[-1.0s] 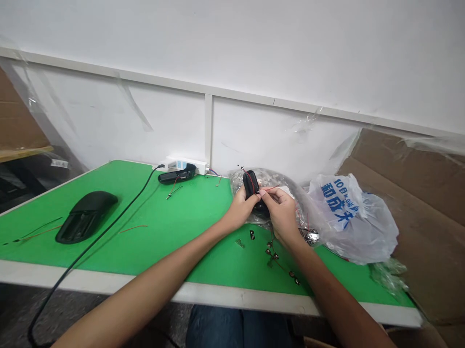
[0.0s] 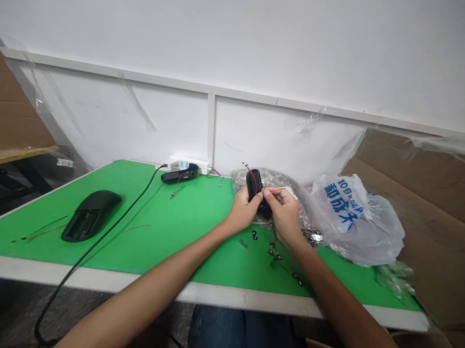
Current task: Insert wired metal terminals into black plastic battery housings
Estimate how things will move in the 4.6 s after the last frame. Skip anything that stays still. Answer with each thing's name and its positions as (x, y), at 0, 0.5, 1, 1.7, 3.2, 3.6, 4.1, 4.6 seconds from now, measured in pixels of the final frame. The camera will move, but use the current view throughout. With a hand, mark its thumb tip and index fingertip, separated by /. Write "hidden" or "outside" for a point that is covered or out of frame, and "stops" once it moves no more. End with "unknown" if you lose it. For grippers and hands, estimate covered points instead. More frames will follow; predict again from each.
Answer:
black plastic battery housing: (256, 190) (257, 191) (256, 191) (252, 192) (252, 190) (266, 192) (265, 193) (262, 194)
red wire with metal terminal: (255, 183) (255, 183) (254, 184) (250, 187) (249, 206) (288, 201) (287, 199) (279, 197)
left hand: (262, 192)/(262, 191) (264, 192)/(262, 190) (261, 195)/(262, 190) (258, 197)/(258, 191) (266, 201)/(260, 180) (277, 212)/(264, 177) (278, 213)/(262, 180) (276, 214)/(259, 182)

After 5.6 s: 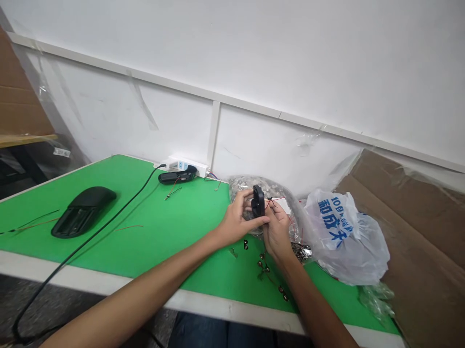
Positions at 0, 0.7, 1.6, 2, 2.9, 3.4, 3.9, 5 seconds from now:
black plastic battery housing: (258, 202) (249, 196) (251, 208) (253, 212) (251, 214) (251, 214) hidden (249, 206)
red wire with metal terminal: (270, 201) (247, 184) (254, 199) (259, 205) (257, 206) (256, 205) (257, 204) (252, 199)
left hand: (269, 220)/(257, 192) (247, 185)/(254, 189) (249, 197)/(261, 206) (255, 200)/(262, 212) (256, 200)/(258, 216) (256, 199)/(258, 216) unknown
right hand: (264, 203)/(262, 205) (262, 197)/(258, 193) (260, 205)/(262, 211) (261, 209)/(266, 217) (258, 212)/(264, 219) (257, 211)/(263, 219) (258, 210)/(264, 219) (264, 202)/(255, 204)

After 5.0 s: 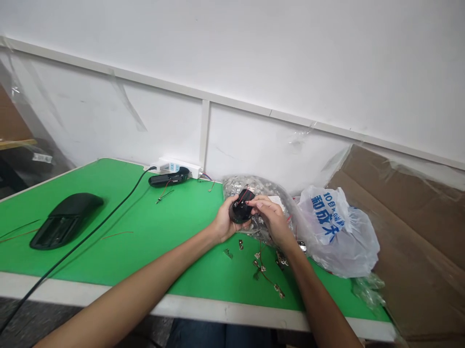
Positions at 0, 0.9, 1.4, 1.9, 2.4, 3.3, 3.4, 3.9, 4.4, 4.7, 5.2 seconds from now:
black plastic battery housing: (242, 207) (242, 199) (245, 209) (248, 211) (254, 204) (255, 189) (257, 187) (244, 184) (236, 185) (240, 185) (252, 193)
red wire with metal terminal: (245, 199) (242, 194) (246, 200) (252, 203) (272, 216) hidden hidden hidden hidden hidden hidden
left hand: (240, 195)/(251, 204) (240, 190)/(250, 197) (246, 193)/(256, 210) (252, 194)/(259, 202) (254, 221)/(245, 188) (250, 200)/(240, 183) (247, 195)/(238, 190) (247, 189)/(246, 191) (236, 186)/(237, 190) (238, 185)/(238, 188) (252, 198)/(252, 195)
right hand: (257, 202)/(248, 204) (260, 202)/(253, 194) (258, 198)/(255, 191) (262, 198)/(260, 192) (288, 189)/(260, 189) (264, 198)/(265, 193) (267, 196)/(268, 192) (241, 211)/(246, 191) (229, 262)/(226, 254) (230, 250)/(222, 249) (266, 194)/(264, 190)

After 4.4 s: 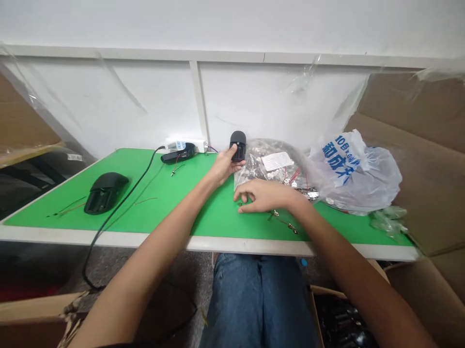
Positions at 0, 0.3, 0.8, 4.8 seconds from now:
black plastic battery housing: (238, 146) (240, 143) (254, 149) (251, 154)
left hand: (238, 146)/(239, 150) (239, 144)/(239, 148) (254, 153)/(254, 152) (252, 164)/(254, 157)
right hand: (240, 210)/(237, 204) (239, 199)/(231, 200) (268, 146)/(266, 144) (307, 120)/(286, 124)

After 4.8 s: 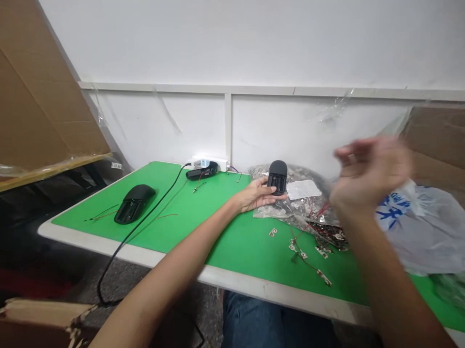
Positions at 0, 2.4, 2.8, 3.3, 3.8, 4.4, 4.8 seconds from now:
right hand: (351, 153)/(323, 154) (317, 157)/(310, 156) (287, 193)/(283, 191) (286, 192)/(276, 190) (283, 193)/(276, 192) (279, 194)/(272, 191) (277, 195)/(268, 187)

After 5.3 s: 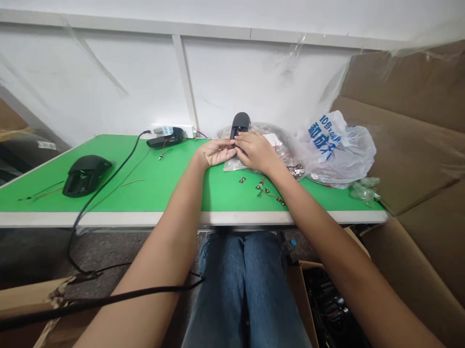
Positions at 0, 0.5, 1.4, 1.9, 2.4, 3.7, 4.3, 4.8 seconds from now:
black plastic battery housing: (240, 129) (241, 126) (237, 129) (235, 130) (228, 130) (233, 130) (233, 130) (220, 134)
small metal contact plate: hidden hidden hidden hidden hidden (234, 144) (237, 145) (247, 139)
left hand: (234, 144)/(240, 136) (234, 144)/(241, 136) (233, 140)/(238, 135) (229, 144)/(234, 138) (230, 142)/(233, 139) (228, 131)/(241, 141) (230, 129)/(248, 137) (246, 137)/(237, 136)
right hand: (236, 150)/(230, 146) (236, 151)/(229, 146) (235, 153)/(231, 143) (236, 150)/(230, 145) (236, 150)/(231, 142) (237, 147)/(232, 144) (238, 147)/(236, 142) (245, 145)/(245, 137)

